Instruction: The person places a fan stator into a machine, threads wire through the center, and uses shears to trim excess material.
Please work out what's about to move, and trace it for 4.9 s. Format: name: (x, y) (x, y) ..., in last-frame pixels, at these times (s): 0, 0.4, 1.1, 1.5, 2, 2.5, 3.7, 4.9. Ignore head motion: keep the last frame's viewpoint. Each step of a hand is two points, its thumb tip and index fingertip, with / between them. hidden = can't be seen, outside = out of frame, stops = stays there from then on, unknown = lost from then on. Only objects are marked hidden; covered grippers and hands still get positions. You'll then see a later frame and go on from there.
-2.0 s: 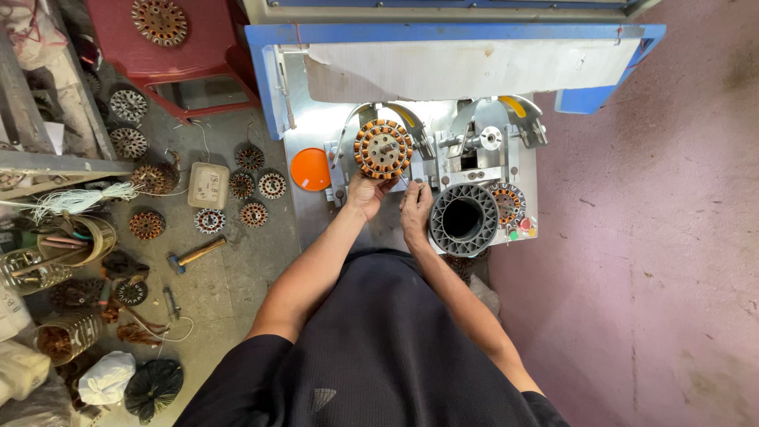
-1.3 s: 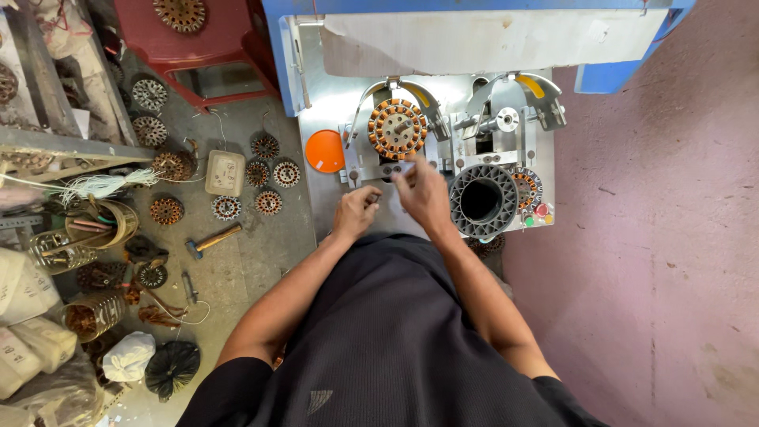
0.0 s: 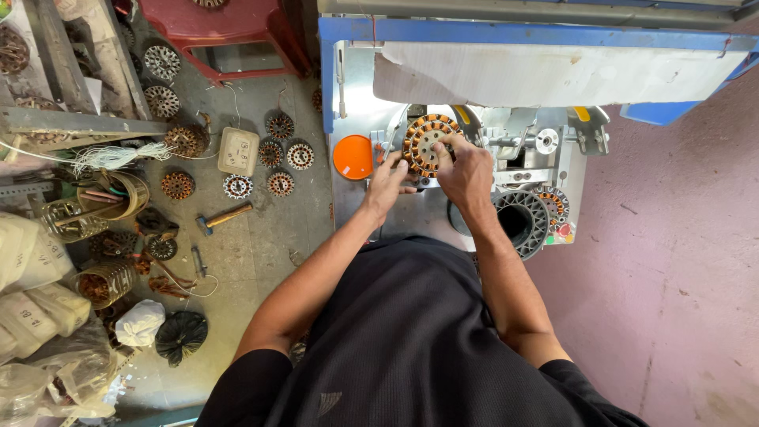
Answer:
fully wound copper fan stator: (432, 145) (433, 146) (481, 236) (526, 253) (539, 235) (541, 231) (528, 228) (528, 228)
partly wound fan stator with white outer slots: (550, 206) (550, 206) (550, 206) (550, 206) (550, 206) (551, 210) (448, 146) (445, 151)
left hand: (405, 162)/(411, 154) (399, 161)/(412, 151) (486, 253)/(471, 253) (519, 262)/(510, 270) (513, 240)/(510, 239) (524, 240)/(519, 232) (442, 168)/(433, 160) (439, 153)/(431, 137)
right hand: (438, 142)/(440, 140) (441, 142)/(441, 143) (535, 233)/(520, 234) (584, 266)/(573, 262) (573, 247)/(575, 243) (584, 229)/(593, 217) (487, 188)/(488, 174) (464, 188)/(459, 175)

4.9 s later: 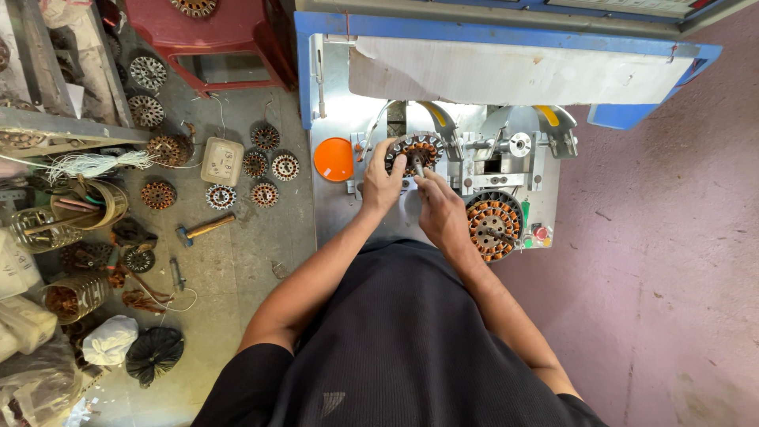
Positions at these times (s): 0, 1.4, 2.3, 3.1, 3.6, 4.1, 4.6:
partly wound fan stator with white outer slots: (414, 155) (408, 152) (409, 145) (410, 143) (402, 145) (402, 149) (400, 143)
left hand: (401, 155)/(394, 139) (403, 151)/(396, 154) (400, 147)/(391, 154) (401, 148)/(391, 154) (397, 147)/(390, 148) stops
right hand: (424, 188)/(418, 175) (423, 151)/(429, 141) (418, 168)/(419, 170) (411, 169)/(400, 142) (422, 157)/(446, 140) (427, 153)/(443, 135) (426, 148)/(441, 129)

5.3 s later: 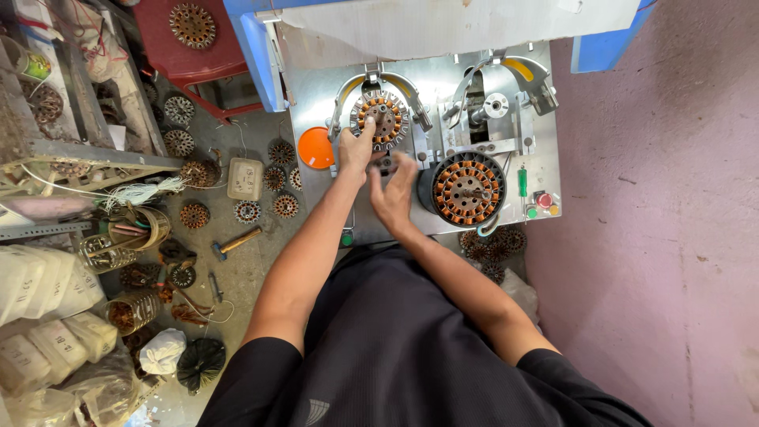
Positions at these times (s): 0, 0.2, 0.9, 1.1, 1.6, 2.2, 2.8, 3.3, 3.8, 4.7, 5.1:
metal hex key: (353, 218) (348, 226) (366, 218) (371, 216) (383, 211) (380, 158) (389, 153) (395, 146) (399, 146) (411, 146) (411, 144)
left hand: (370, 119)/(366, 125) (360, 136)/(356, 142) (369, 203)/(368, 202) (379, 205)/(380, 203) (380, 199)/(375, 199) (377, 141)/(378, 134) (382, 142)/(381, 131) (387, 140)/(383, 126) (387, 141)/(383, 125) (410, 137)/(371, 80) (409, 134)/(373, 80)
right hand: (375, 171)/(390, 151) (355, 224)/(351, 209) (370, 225)/(369, 220) (372, 229)/(372, 222) (391, 220)/(396, 217) (392, 173)/(398, 168) (393, 167)/(392, 166) (393, 168)/(400, 158) (401, 164)/(403, 155) (406, 155)/(413, 147) (411, 153)/(414, 150)

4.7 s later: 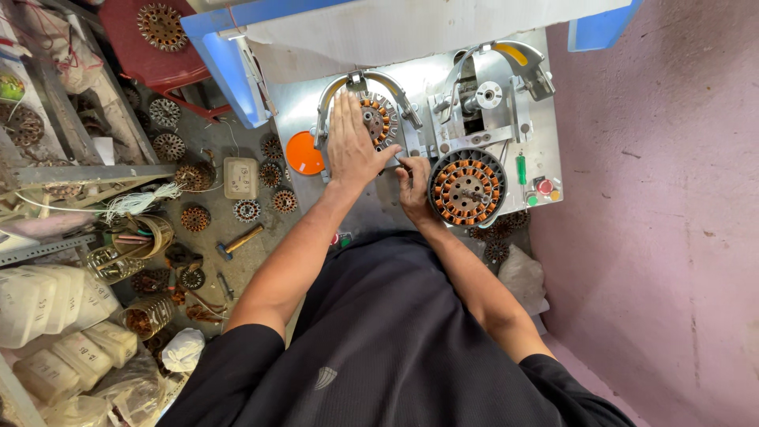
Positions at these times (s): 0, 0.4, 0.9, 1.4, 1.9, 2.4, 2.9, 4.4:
metal hex key: (400, 161) (400, 157) (406, 151) (409, 163) (383, 168) (380, 179) (383, 167) (383, 196)
left hand: (398, 147)/(350, 92) (398, 143)/(353, 91) (400, 142)/(352, 90) (374, 172)/(347, 154) (370, 145)/(374, 144) (366, 146)/(368, 143) (365, 147)/(369, 143) (337, 231)/(320, 221)
right hand: (396, 168)/(402, 158) (401, 165)/(405, 161) (414, 146)/(410, 158) (410, 167)/(412, 173) (395, 169)/(390, 182) (393, 165)/(389, 178) (391, 165)/(398, 173) (401, 200)/(406, 198)

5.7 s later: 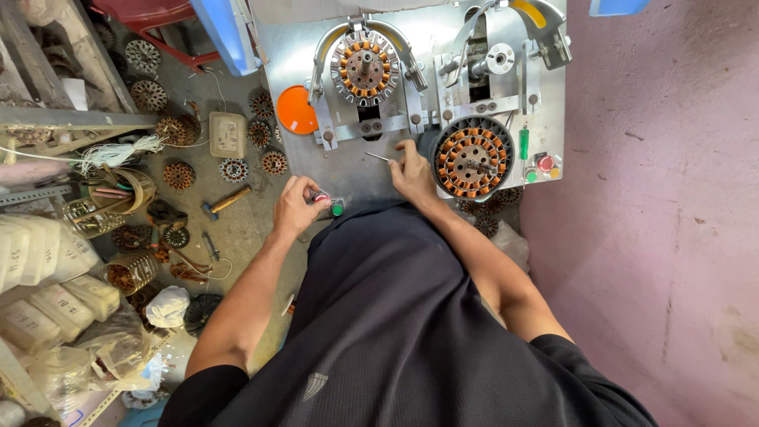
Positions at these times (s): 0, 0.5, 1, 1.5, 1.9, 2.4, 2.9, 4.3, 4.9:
left hand: (329, 204)/(315, 189) (383, 94)/(343, 32) (382, 97)/(344, 40) (382, 99)/(344, 41) (382, 98)/(344, 41) (382, 97)/(346, 41) (374, 92)/(340, 36) (344, 212)/(321, 213) (342, 213)/(323, 199)
right hand: (392, 160)/(399, 146) (365, 77)/(366, 64) (362, 81)/(368, 67) (362, 83)/(373, 71) (366, 81)/(376, 69) (368, 83)/(376, 73) (356, 86)/(372, 66) (397, 167)/(386, 164) (400, 180)/(393, 177)

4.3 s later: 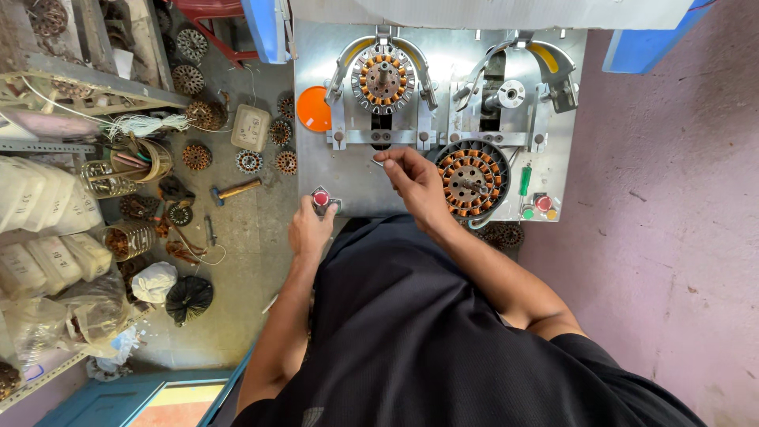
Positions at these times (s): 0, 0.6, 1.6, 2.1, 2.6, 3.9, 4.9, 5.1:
metal hex key: (377, 163) (377, 164) (376, 158) (381, 165) (357, 163) stops
left hand: (335, 206)/(313, 202) (333, 206)/(318, 188) (322, 195)/(313, 184) (364, 128)/(374, 130) (361, 177)/(364, 174) (198, 229)/(179, 200) (301, 194)/(306, 179) (299, 190)/(303, 176)
right hand: (388, 163)/(379, 159) (388, 175)/(383, 173) (381, 170)/(380, 169) (365, 180)/(366, 177) (364, 65)/(361, 66) (343, 78)/(347, 84) (334, 64)/(340, 67) (372, 41)/(372, 46)

